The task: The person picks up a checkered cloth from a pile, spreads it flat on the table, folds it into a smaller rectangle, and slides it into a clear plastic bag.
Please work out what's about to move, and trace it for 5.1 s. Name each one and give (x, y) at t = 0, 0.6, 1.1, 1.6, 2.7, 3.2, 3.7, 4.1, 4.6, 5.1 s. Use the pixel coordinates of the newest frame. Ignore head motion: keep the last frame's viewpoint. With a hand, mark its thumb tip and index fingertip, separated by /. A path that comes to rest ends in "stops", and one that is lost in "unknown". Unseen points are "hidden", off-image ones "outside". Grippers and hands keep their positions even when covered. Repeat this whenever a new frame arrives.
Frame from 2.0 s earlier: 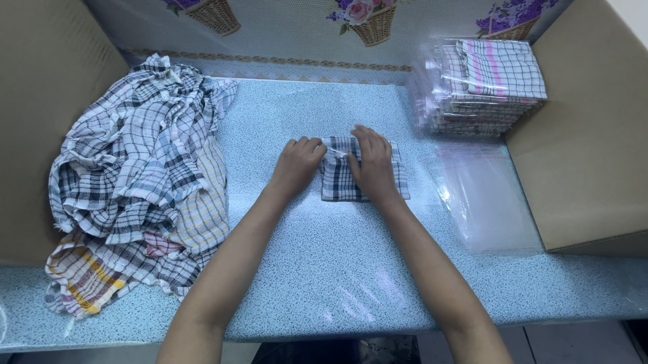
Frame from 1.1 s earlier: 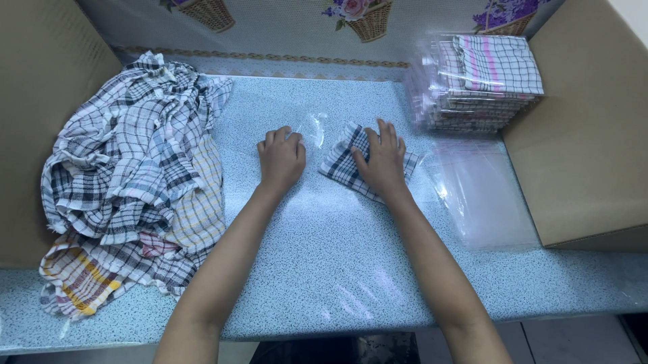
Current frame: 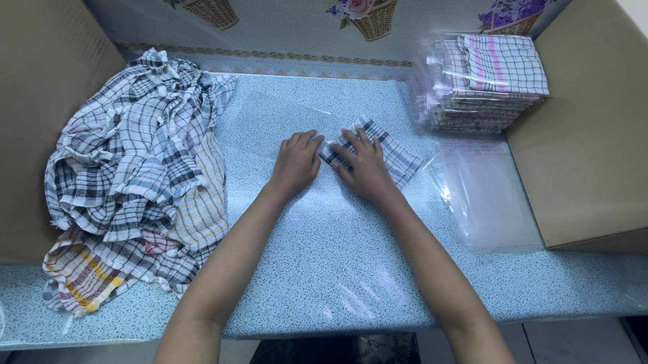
folded black-and-white checkered cloth: (371, 160) (371, 161) (375, 163) (375, 163) (363, 167) (364, 168) (362, 166) (358, 167) (360, 172) (359, 173)
left hand: (314, 152)/(323, 138) (306, 147)/(310, 141) (321, 154)/(319, 143) (324, 157)/(326, 147) (318, 150)/(320, 147) (317, 140)/(319, 138) (316, 137)/(318, 136) (317, 140)/(319, 138) (326, 154)/(319, 137) (320, 145)/(316, 146)
right hand: (333, 163)/(329, 148) (330, 165)/(335, 146) (347, 147)/(355, 129) (359, 147)/(385, 128) (324, 171)/(325, 149) (320, 170)/(328, 146) (326, 162)/(325, 151) (326, 161)/(323, 153) (328, 162)/(335, 143) (326, 165)/(331, 145)

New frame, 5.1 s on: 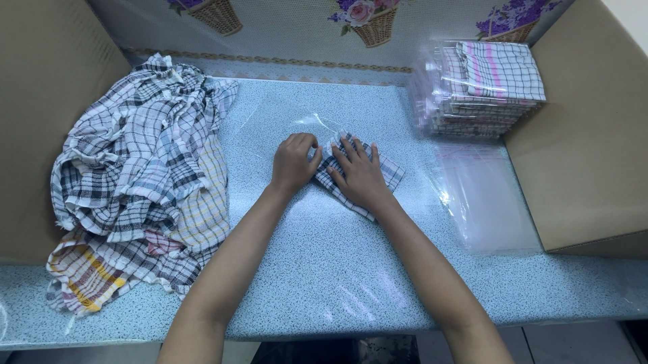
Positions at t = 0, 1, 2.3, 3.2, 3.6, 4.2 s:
folded black-and-white checkered cloth: (357, 175) (353, 175) (347, 180) stops
left hand: (319, 147)/(316, 149) (270, 136)/(252, 130) (282, 139)/(264, 127) stops
right hand: (325, 167)/(330, 148) (328, 168)/(324, 151) (315, 179)/(313, 151) (321, 187)/(316, 156) (320, 188)/(314, 153) (311, 187)/(311, 154)

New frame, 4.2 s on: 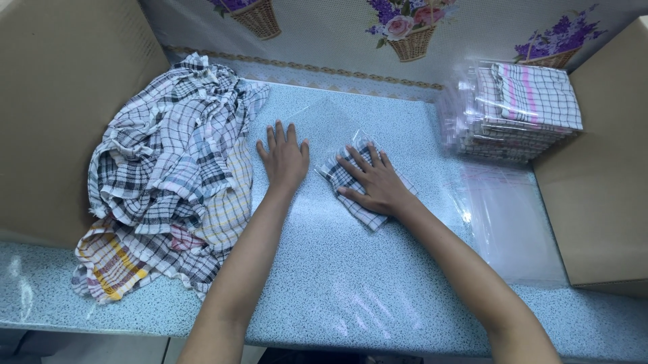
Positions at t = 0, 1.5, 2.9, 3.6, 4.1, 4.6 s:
folded black-and-white checkered cloth: (367, 185) (328, 149) (334, 153) (340, 171) stops
clear plastic bag: (322, 140) (326, 147) (332, 153) (340, 173) stops
left hand: (306, 140)/(292, 127) (289, 147)/(295, 132) (296, 141)/(293, 135) (314, 145)/(314, 144) (314, 144)/(314, 143) (317, 144)/(319, 134)
right hand: (335, 191)/(336, 159) (319, 151)/(319, 141) (327, 178)/(324, 148) (321, 175)/(330, 152) (325, 168)/(326, 144) (325, 170)/(324, 141)

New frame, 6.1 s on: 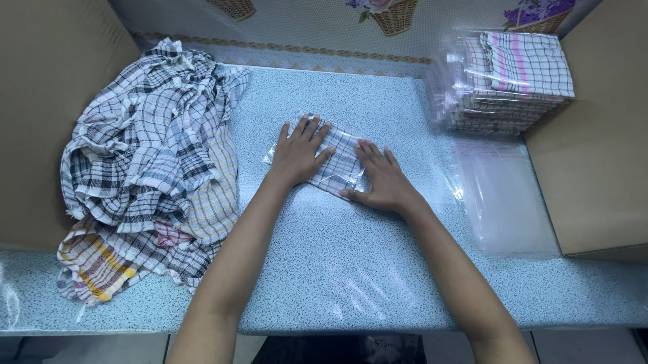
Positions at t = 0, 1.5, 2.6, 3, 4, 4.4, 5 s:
folded black-and-white checkered cloth: (324, 158) (328, 153) (334, 162) (336, 154) (352, 142) (399, 109) (477, 39)
clear plastic bag: (322, 158) (328, 153) (334, 160) (336, 152) (355, 138) (403, 101) (474, 42)
left hand: (336, 147)/(329, 127) (337, 143)/(320, 124) (309, 139)/(301, 134) (306, 143)/(307, 136) (324, 134)/(326, 117) (336, 137)/(331, 127) (342, 150)/(338, 142)
right hand: (336, 194)/(353, 148) (340, 175)/(347, 148) (387, 149)/(394, 152) (380, 150)/(387, 152) (369, 158)/(368, 142) (410, 133)/(409, 115) (493, 84)/(485, 59)

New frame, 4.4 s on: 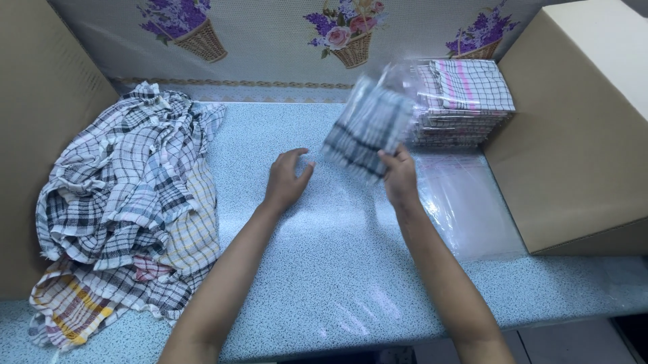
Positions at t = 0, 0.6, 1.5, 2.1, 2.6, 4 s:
folded black-and-white checkered cloth: (369, 131) (427, 69) (461, 79) (463, 82) (465, 86) (464, 90)
clear plastic bag: (372, 124) (425, 71) (456, 78) (457, 82) (458, 86) (456, 90)
loose pale checkered cloth: (209, 119) (209, 119) (209, 119) (209, 119) (209, 119) (231, 142)
left hand: (314, 161)/(309, 152) (321, 173)/(317, 166) (313, 171)/(314, 165) (312, 174)/(313, 167) (311, 175)/(313, 169) (272, 150)/(264, 140)
right hand: (381, 152)/(379, 137) (446, 106)/(436, 85) (449, 99)/(463, 86) (439, 66)/(449, 51) (441, 66)/(454, 51) (321, 162)/(332, 149)

